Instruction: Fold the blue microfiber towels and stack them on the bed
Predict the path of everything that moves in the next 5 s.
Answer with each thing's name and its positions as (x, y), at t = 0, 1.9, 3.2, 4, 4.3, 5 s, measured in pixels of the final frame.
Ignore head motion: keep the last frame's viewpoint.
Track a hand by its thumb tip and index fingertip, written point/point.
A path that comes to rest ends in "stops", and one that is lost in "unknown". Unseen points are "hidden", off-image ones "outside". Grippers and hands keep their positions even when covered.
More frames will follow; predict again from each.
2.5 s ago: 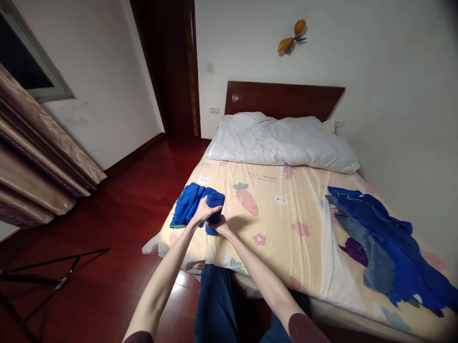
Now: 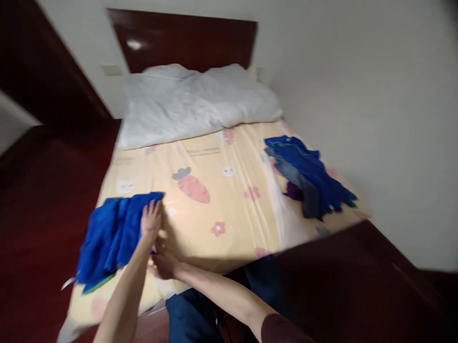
rolled blue microfiber towel: (150, 212) (151, 221) stops
blue microfiber towel with green trim: (299, 167) (288, 200) (209, 309) (181, 316) (188, 330) (250, 271)
left hand: (165, 217)/(171, 206) (278, 338)/(255, 307) outside unknown
right hand: (152, 267)/(140, 260) (307, 254)/(294, 251) (249, 282)/(243, 273) (290, 259)/(282, 253) (320, 301)/(310, 289) (414, 230)/(378, 212)

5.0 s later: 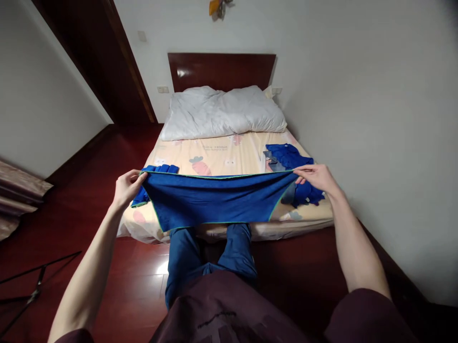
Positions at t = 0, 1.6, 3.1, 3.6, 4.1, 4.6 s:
blue microfiber towel with green trim: (217, 197) (226, 157) (221, 193) stops
left hand: (148, 175)/(145, 176) (164, 151)/(164, 150) (210, 190)/(210, 183) (213, 178)/(211, 172) (195, 175)/(190, 170) (196, 174)/(192, 169)
right hand: (293, 172)/(292, 172) (297, 154)/(296, 151) (227, 186)/(227, 180) (216, 178)/(217, 172) (246, 171)/(250, 167) (248, 170)/(252, 166)

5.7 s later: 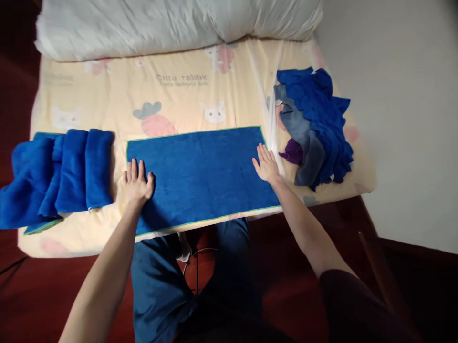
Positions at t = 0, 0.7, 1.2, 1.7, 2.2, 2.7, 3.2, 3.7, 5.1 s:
blue microfiber towel with green trim: (200, 176) (200, 176) (200, 176) (200, 176) (200, 176) (200, 176) (200, 176) (200, 176) (209, 194)
left hand: (150, 174)/(139, 161) (169, 208)/(163, 192) (135, 239)/(124, 223) (151, 316)/(156, 293) (214, 312)/(221, 308) (205, 297)/(212, 293) (203, 278)/(211, 274) (194, 164)/(199, 163) (189, 97)/(188, 98)
right hand: (254, 156)/(259, 145) (227, 191)/(228, 175) (269, 187)/(274, 175) (271, 320)/(265, 295) (225, 319)/(223, 297) (219, 269)/(220, 261) (216, 253)/(216, 245) (217, 231)/(213, 226) (245, 245)/(238, 242)

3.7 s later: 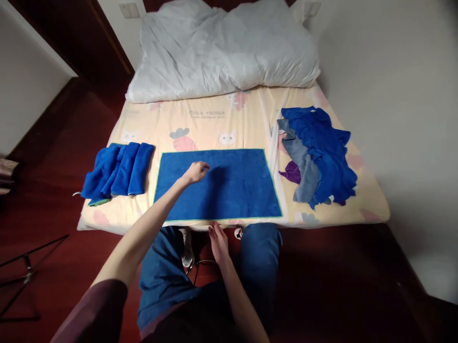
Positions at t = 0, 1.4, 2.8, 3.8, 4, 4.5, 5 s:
blue microfiber towel with green trim: (217, 185) (212, 189) (152, 221) (185, 144) (189, 162) (197, 182) (197, 187)
left hand: (205, 170)/(209, 170) (207, 125)/(206, 125) outside (97, 136)/(95, 123) (133, 181)/(134, 172) (159, 205)/(158, 205) (154, 211)/(153, 212)
right hand: (215, 226)/(214, 223) (233, 231)/(230, 232) (298, 220)/(303, 188) (260, 148)/(271, 140) (244, 183)/(252, 177) (235, 203)/(238, 204) (238, 211)/(240, 213)

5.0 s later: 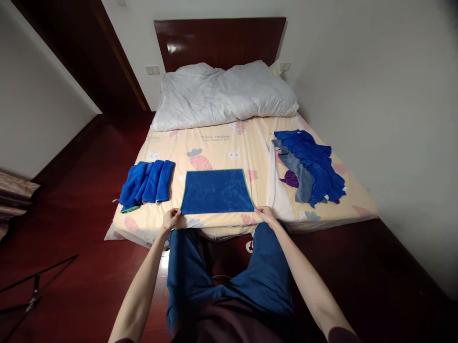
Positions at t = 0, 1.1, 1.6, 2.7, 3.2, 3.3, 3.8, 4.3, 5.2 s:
left hand: (184, 211)/(181, 213) (190, 187)/(186, 193) (193, 173)/(191, 174) (194, 174)/(193, 173) (194, 171)/(193, 172) (193, 170)/(192, 171) (194, 170)/(192, 169) (205, 174)/(204, 167) (217, 192)/(215, 182)
right hand: (253, 210)/(254, 213) (245, 192)/(252, 196) (242, 170)/(245, 174) (242, 172)/(244, 171) (242, 169)/(243, 170) (242, 167)/(243, 169) (242, 167)/(244, 167) (228, 173)/(229, 165) (221, 190)/(223, 180)

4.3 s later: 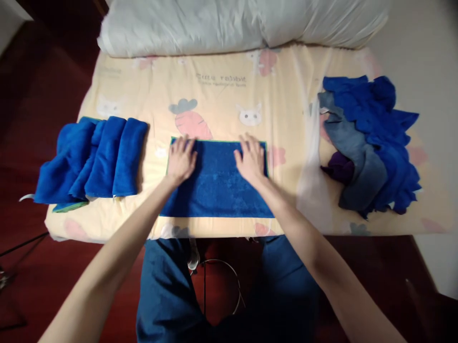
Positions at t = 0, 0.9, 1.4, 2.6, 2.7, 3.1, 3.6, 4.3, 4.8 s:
left hand: (196, 151)/(193, 136) (215, 186)/(213, 168) (190, 200)/(184, 181) (144, 251)/(146, 240) (152, 240)/(152, 230) (158, 216)/(155, 214) (165, 214)/(158, 218) (161, 228)/(154, 225) (160, 233)/(167, 225)
right hand: (237, 151)/(240, 136) (223, 183)/(226, 164) (245, 193)/(255, 177) (286, 227)/(286, 224) (284, 226)/(285, 223) (278, 222)/(279, 221) (273, 218)/(279, 214) (275, 234)/(265, 224) (269, 233)/(256, 224)

